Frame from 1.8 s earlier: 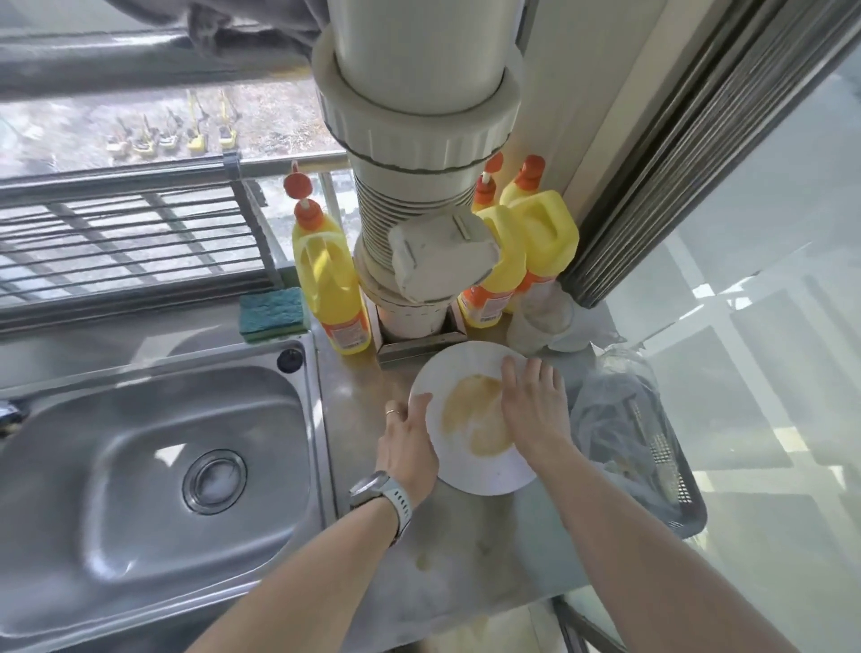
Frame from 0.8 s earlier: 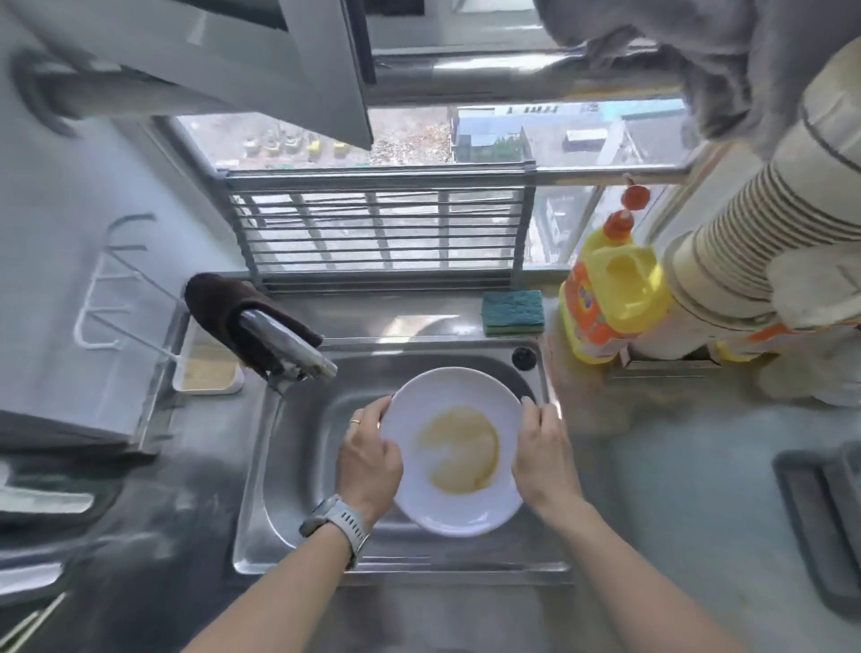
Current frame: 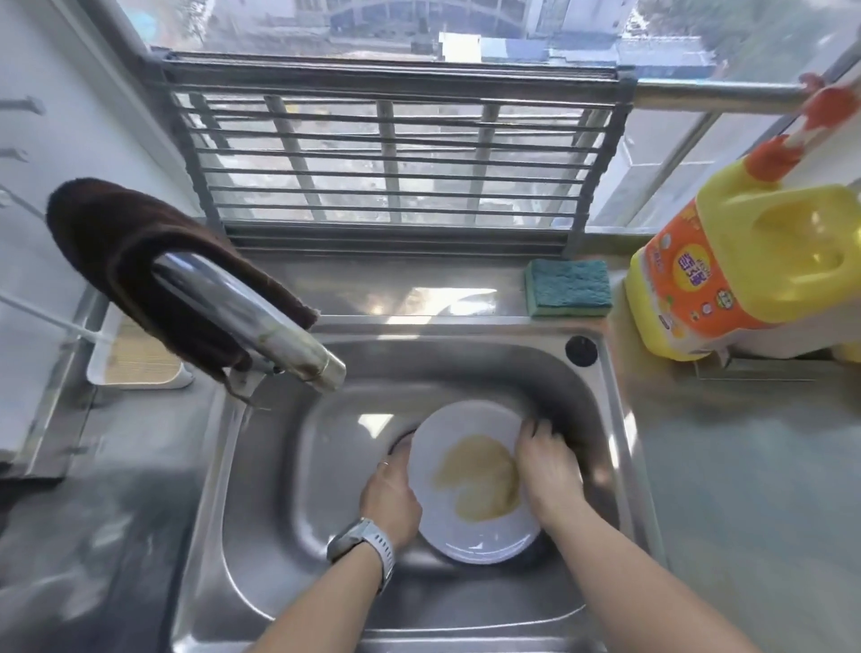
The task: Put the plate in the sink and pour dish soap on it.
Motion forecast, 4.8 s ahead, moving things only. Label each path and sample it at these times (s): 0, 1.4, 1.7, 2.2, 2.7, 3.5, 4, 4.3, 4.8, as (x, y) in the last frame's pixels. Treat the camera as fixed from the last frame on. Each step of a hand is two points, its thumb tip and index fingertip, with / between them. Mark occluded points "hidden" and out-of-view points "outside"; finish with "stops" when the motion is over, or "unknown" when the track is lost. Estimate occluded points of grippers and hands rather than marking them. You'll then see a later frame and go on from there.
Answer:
yellow dish soap bottle with red cap: (740, 263) (768, 275) (545, 401) (345, 521) (368, 512) (375, 508) (392, 480) (470, 415) (721, 398)
left hand: (400, 491)/(416, 431) outside (656, 456)/(605, 437) (296, 599)/(286, 577) (335, 555)/(331, 536) (352, 553)/(348, 526) (371, 581)/(345, 564) (483, 520)/(477, 532) (707, 524)/(730, 512)
right hand: (548, 477)/(541, 456) outside (783, 261)/(751, 259) (361, 526)/(358, 522) (395, 518)/(396, 508) (413, 522)/(411, 515) (390, 548)/(388, 566) (437, 487)/(447, 518) outside

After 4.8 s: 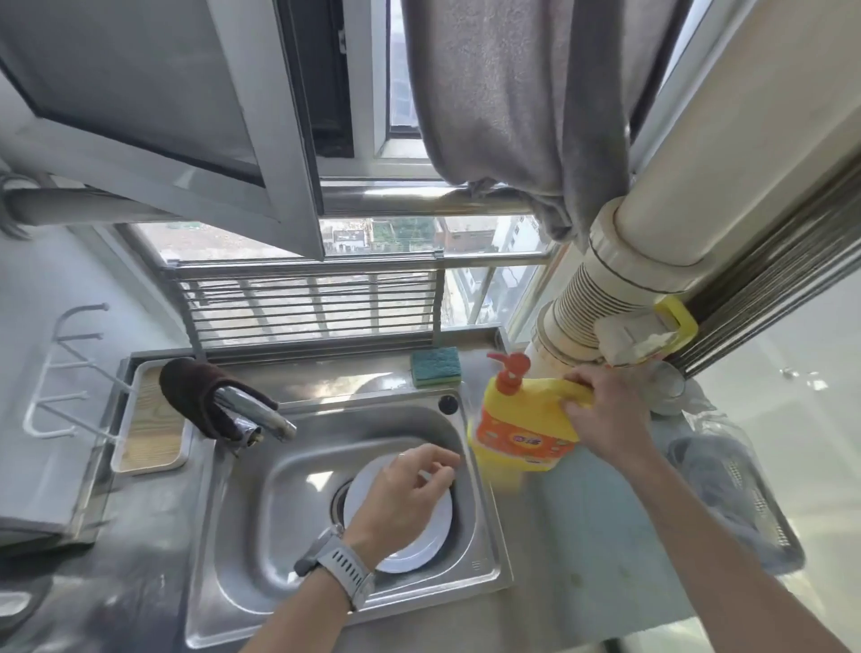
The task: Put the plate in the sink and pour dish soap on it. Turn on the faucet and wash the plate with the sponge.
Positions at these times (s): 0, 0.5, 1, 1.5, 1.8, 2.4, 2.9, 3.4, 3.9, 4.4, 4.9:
yellow dish soap bottle with red cap: (529, 421) (618, 428) (611, 439) (611, 439) (611, 439) (611, 439) (611, 439) (611, 439) (611, 439) (611, 439) hidden
green sponge: (436, 365) (436, 365) (436, 365) (436, 365) (436, 365) (436, 365) (436, 365) (430, 365) (386, 517) (372, 531) (370, 492)
left hand: (449, 467)/(461, 462) (405, 509)/(410, 508) (339, 493)/(339, 497) (239, 433)/(250, 442) (235, 440)/(243, 452) (252, 461)/(257, 464) (329, 509)/(328, 510) (352, 527)/(343, 529) (346, 536)/(343, 533) stops
right hand: (564, 407)/(558, 384) (681, 424)/(659, 403) (591, 464)/(589, 443) (250, 441)/(253, 441) (249, 440)/(251, 437) (287, 474)/(282, 477) (436, 382)/(434, 360) (434, 384)/(429, 361) (394, 527)/(387, 499) (384, 536)/(370, 508) (374, 491)/(370, 477)

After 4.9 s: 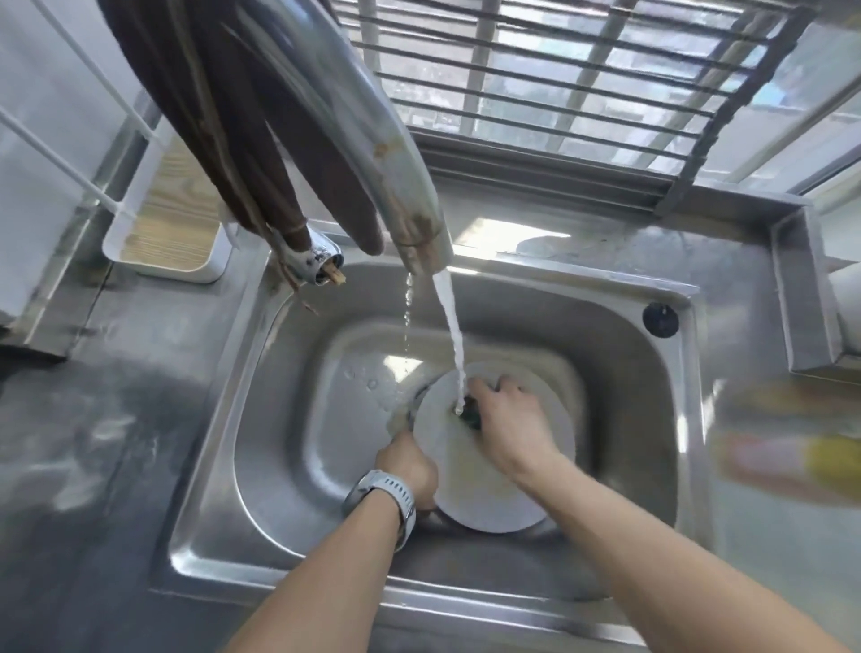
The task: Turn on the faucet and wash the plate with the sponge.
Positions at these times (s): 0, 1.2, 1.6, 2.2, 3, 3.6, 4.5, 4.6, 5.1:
white round plate: (492, 447) (491, 440) (491, 441) (475, 427) (490, 436) (456, 419) (495, 443) (501, 434) (488, 437)
green sponge: (472, 411) (507, 442) (486, 456) (498, 415) (475, 440) (487, 382) (466, 364) (435, 388) (442, 378)
left hand: (425, 462)/(415, 441) (423, 427)/(432, 389) (418, 430)/(432, 381) (409, 426)/(410, 405) (434, 423)/(427, 395) (367, 365)/(393, 372) (399, 364)/(430, 379) (400, 361)/(432, 377) (387, 365)/(415, 372)
right hand: (481, 412)/(477, 390) (510, 446)/(514, 415) (485, 463)/(490, 422) (492, 420)/(510, 387) (465, 443)/(471, 405) (473, 391)/(483, 351) (449, 377)/(467, 360) (421, 405)/(434, 377) (434, 392)/(450, 369)

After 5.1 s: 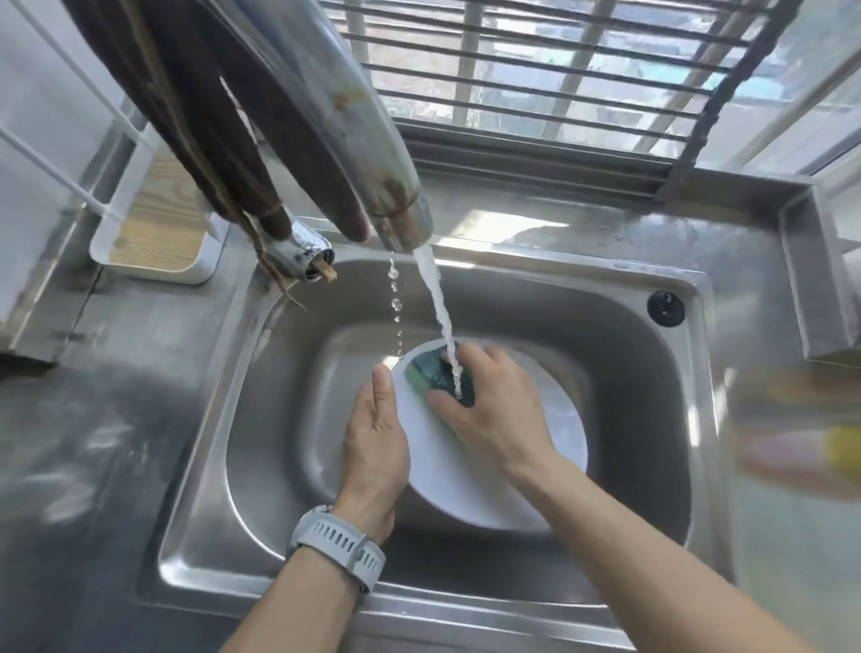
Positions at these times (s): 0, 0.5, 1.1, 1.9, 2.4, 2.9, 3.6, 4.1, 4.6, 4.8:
white round plate: (490, 435) (480, 436) (470, 425) (495, 430) (450, 403) (460, 418) (483, 429) (478, 407) (471, 448) (454, 443)
green sponge: (441, 377) (457, 367) (453, 408) (401, 375) (507, 447) (436, 435) (609, 415) (617, 432) (447, 409) (459, 376)
left hand: (382, 362)/(412, 370) (375, 371)/(382, 365) (366, 381)/(395, 384) (376, 379)/(412, 378) (388, 374)/(405, 394) (356, 348)/(402, 399) (419, 451)/(471, 411) (383, 445)/(409, 379) (414, 403)/(422, 388) (397, 397)/(407, 388)
right hand: (433, 391)/(449, 367) (442, 375)/(458, 357) (449, 423)/(458, 392) (390, 389)/(407, 362) (494, 470)/(505, 432) (423, 457)/(433, 414) (577, 384)/(570, 382) (572, 441)/(552, 412) (431, 412)/(444, 374) (450, 380)/(462, 343)

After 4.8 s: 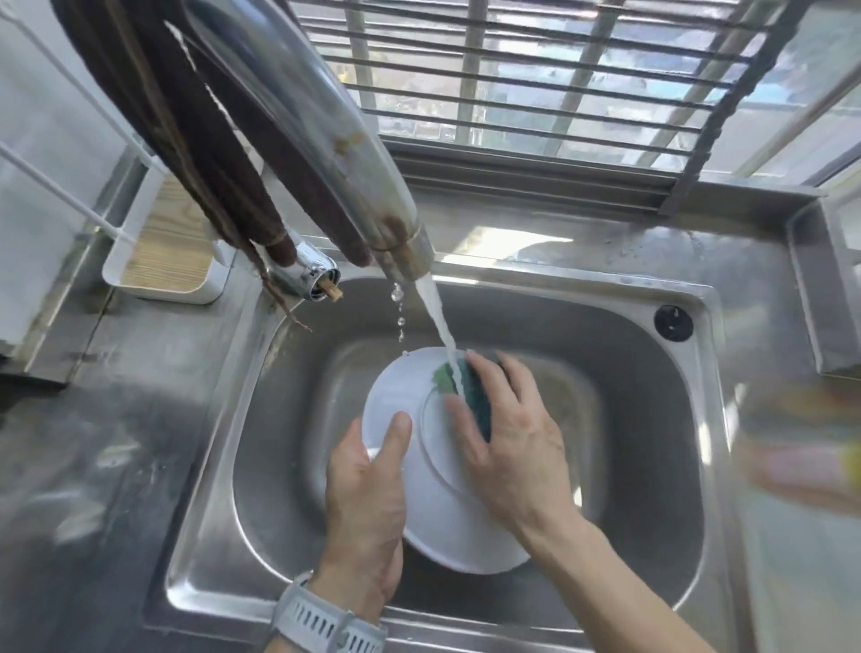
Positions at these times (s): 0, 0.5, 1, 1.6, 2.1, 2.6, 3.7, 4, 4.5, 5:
white round plate: (460, 460) (470, 464) (434, 445) (435, 435) (445, 413) (459, 401) (429, 430) (469, 443) (483, 427) (479, 425)
green sponge: (464, 392) (440, 387) (513, 394) (507, 376) (415, 391) (488, 426) (565, 401) stops
left hand: (402, 414)/(412, 404) (419, 407)/(430, 392) (381, 416)/(384, 400) (383, 379)/(401, 389) (394, 394)/(438, 389) (470, 439)/(488, 410) (356, 385)/(381, 393) (362, 379)/(401, 392) (381, 375)/(421, 381) (386, 363)/(411, 381)
right hand: (455, 397)/(467, 358) (433, 388)/(444, 342) (515, 362)/(519, 352) (504, 365)/(512, 347) (409, 399)/(419, 356) (480, 359)/(467, 385) (490, 421)/(500, 380) (442, 395)/(455, 338) (447, 460)/(450, 388) (527, 443)/(568, 365)

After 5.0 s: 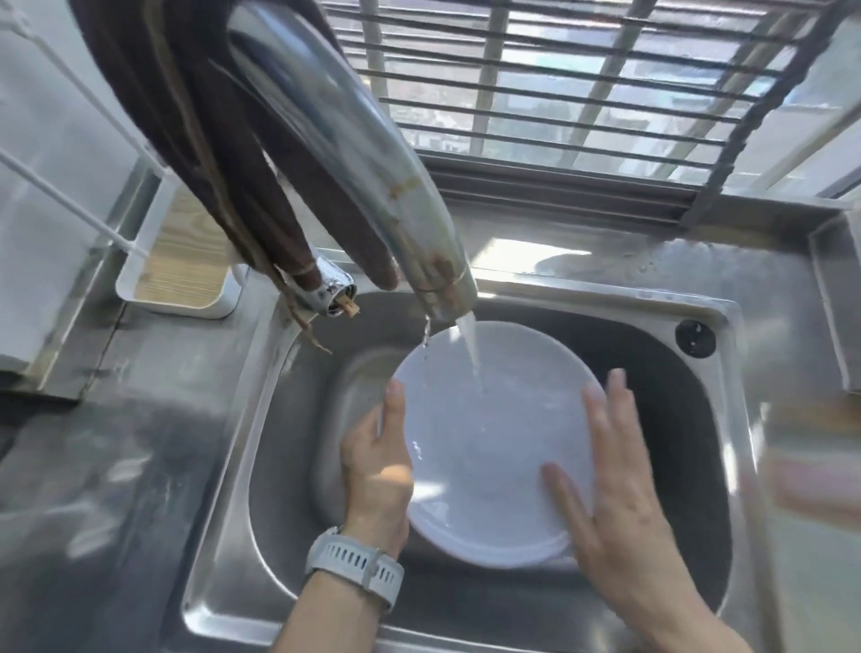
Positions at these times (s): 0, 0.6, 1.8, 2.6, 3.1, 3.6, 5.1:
white round plate: (498, 443) (443, 455) (444, 465) (487, 431) (521, 450) (486, 459) (463, 418)
left hand: (402, 380)/(427, 397) (379, 418)/(376, 393) (352, 455)/(371, 455) (368, 390)/(413, 391) (446, 397)/(488, 400) (420, 400)/(466, 399) (396, 363)/(415, 391)
right hand: (547, 463)/(590, 384) (527, 440)/(504, 437) (537, 440)/(518, 446) (577, 444)/(574, 443) (455, 476)/(451, 394) (450, 425)/(434, 375) (538, 393)/(503, 403)

